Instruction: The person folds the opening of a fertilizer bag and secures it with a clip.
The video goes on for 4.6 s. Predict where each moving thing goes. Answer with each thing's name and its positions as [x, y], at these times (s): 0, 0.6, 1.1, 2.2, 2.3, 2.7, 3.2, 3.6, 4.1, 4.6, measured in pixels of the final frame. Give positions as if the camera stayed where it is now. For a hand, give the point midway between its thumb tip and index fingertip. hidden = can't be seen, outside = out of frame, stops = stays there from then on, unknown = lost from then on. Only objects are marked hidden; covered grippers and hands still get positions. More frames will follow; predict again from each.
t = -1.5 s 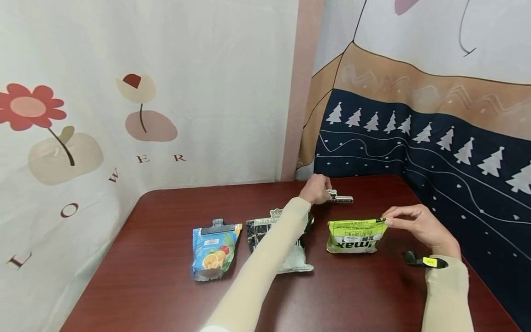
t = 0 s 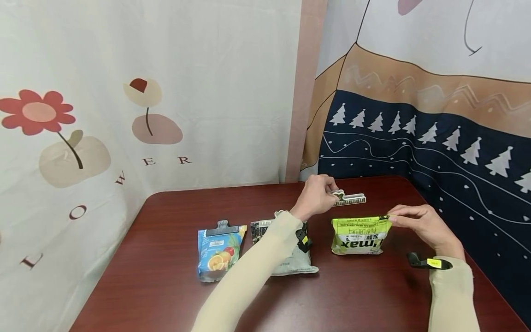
pale crown-handled bag clip: [342, 198] [351, 201] [360, 209] [369, 217] [369, 217] [370, 218] [368, 217] [366, 218] [365, 218] [362, 215]
left hand: [329, 196] [337, 199] [346, 208] [359, 217] [359, 217] [362, 218] [363, 219] [356, 222] [333, 224] [330, 220]

